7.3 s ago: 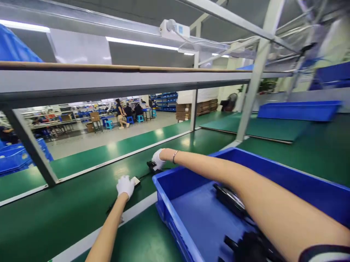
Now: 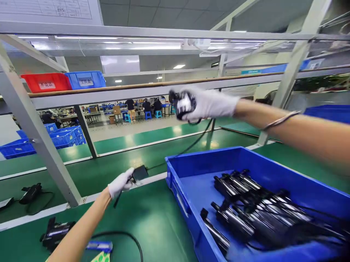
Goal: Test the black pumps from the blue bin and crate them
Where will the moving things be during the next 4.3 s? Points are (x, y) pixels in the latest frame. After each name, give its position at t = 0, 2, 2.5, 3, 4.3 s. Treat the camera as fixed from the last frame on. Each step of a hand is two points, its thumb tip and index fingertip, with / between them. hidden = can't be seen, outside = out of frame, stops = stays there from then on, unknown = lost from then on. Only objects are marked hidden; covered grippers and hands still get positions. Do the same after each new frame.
black pump with cable: (183, 104) (205, 195) stops
black pump with cable: (215, 234) (276, 258) outside outside outside
left hand: (138, 168)/(141, 186) outside unknown

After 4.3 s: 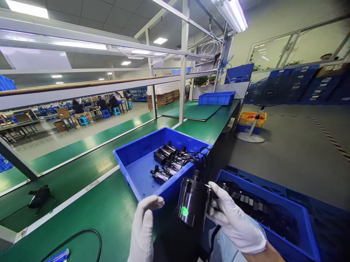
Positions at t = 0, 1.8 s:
black pump with cable: (193, 202) (140, 89)
left hand: (147, 210)/(156, 200) (91, 177)/(95, 173)

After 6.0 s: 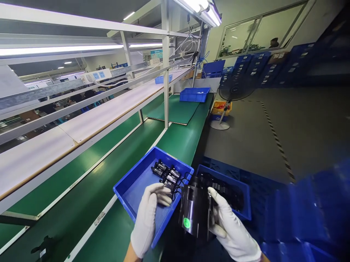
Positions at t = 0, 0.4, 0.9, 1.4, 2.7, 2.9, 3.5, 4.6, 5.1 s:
black pump with cable: hidden (172, 202) (174, 170) (137, 137) (101, 181) stops
black pump with cable: hidden hidden hidden hidden (158, 168) (161, 160) (191, 180) (187, 200) (192, 212)
left hand: (155, 194)/(165, 188) (172, 199)/(182, 195) unknown

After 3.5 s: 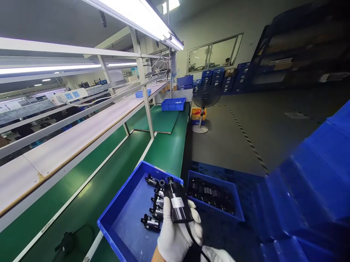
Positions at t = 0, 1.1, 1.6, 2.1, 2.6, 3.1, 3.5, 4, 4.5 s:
black pump with cable: (177, 202) (174, 242) outside (167, 252) outside outside outside (159, 260) (166, 240)
left hand: (165, 195)/(192, 205) (161, 236)/(188, 220) (164, 258)/(189, 233) (188, 255)/(190, 241) (194, 261)/(184, 255) (181, 257)/(173, 243) (178, 255)/outside (174, 256)/(165, 258) (118, 247)/(131, 224)

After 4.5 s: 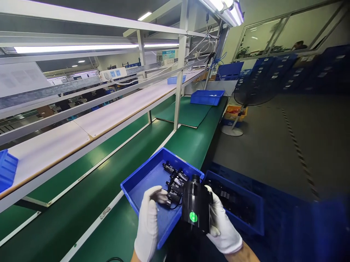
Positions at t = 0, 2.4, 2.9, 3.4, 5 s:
black pump with cable: (196, 206) (126, 155) (113, 171) stops
black pump with cable: hidden hidden (165, 164) (168, 165) (216, 219)
left hand: (152, 198)/(160, 189) (112, 176)/(111, 175) unknown
right hand: (205, 187)/(189, 199) (127, 157)/(127, 152) (123, 167)/(125, 165) (162, 160)/(163, 158) unknown

